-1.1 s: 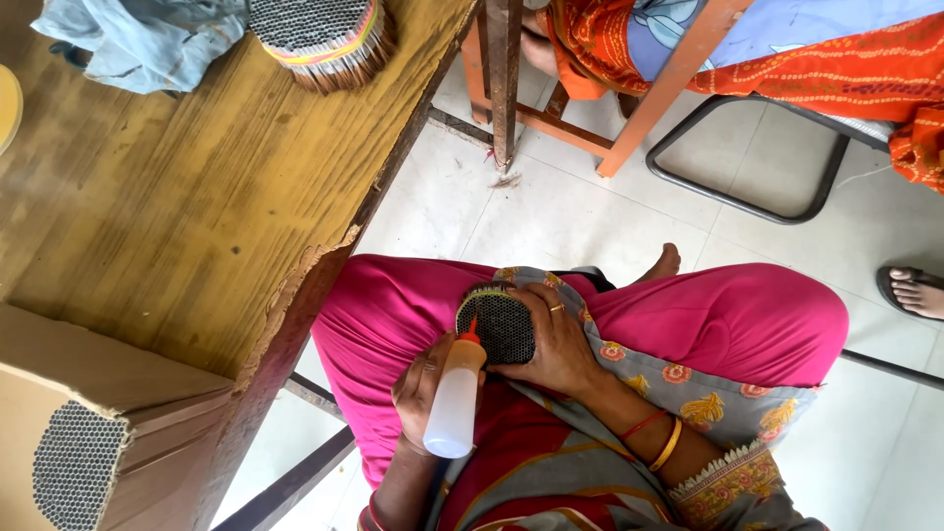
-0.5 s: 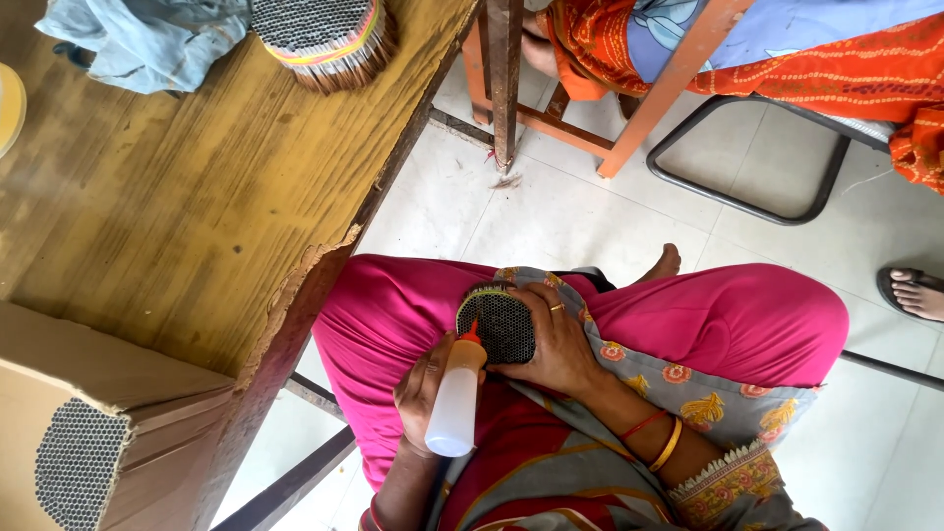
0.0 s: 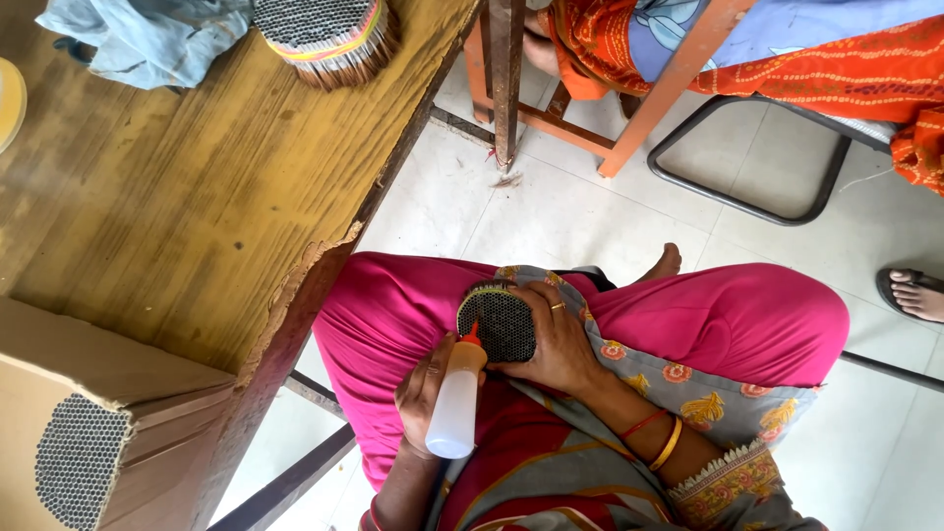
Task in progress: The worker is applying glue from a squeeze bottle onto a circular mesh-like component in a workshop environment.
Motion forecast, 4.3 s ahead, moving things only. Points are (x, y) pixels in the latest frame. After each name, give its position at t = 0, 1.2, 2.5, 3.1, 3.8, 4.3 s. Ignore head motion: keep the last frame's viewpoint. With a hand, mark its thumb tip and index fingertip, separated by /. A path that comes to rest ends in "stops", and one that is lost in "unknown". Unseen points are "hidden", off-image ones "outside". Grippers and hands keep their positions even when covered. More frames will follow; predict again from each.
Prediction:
white squeeze bottle with red nozzle: (456, 400) (456, 410) (456, 419) (457, 419) (455, 424) (455, 427)
left hand: (484, 367)/(455, 345) (486, 379)/(453, 351) (484, 386)/(456, 363) (484, 387)/(454, 362) (482, 391)/(452, 364) (482, 394)/(454, 372)

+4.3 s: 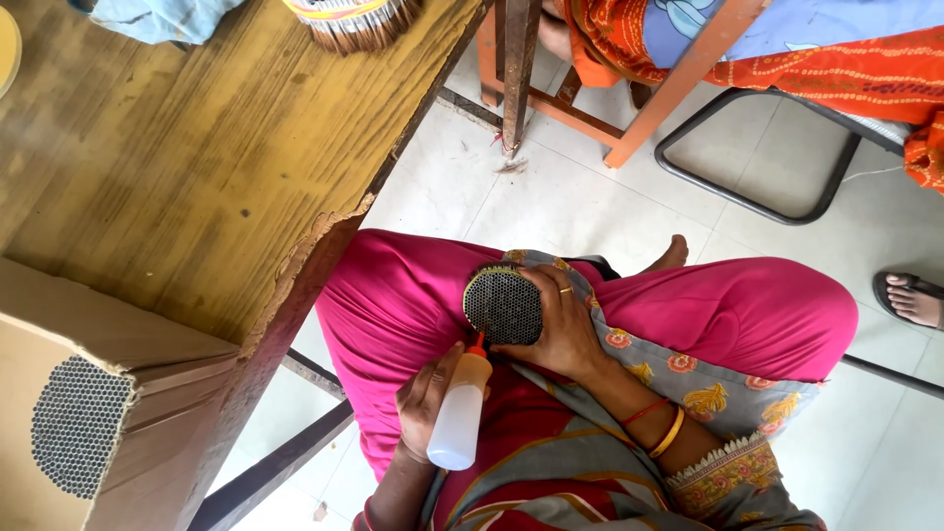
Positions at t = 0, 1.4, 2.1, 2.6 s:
white squeeze bottle with red nozzle: (460, 410) (460, 419) (462, 420) (478, 402)
left hand: (488, 378)/(460, 354) (486, 388)/(459, 362) (488, 391)/(466, 371) (510, 374)/(486, 342)

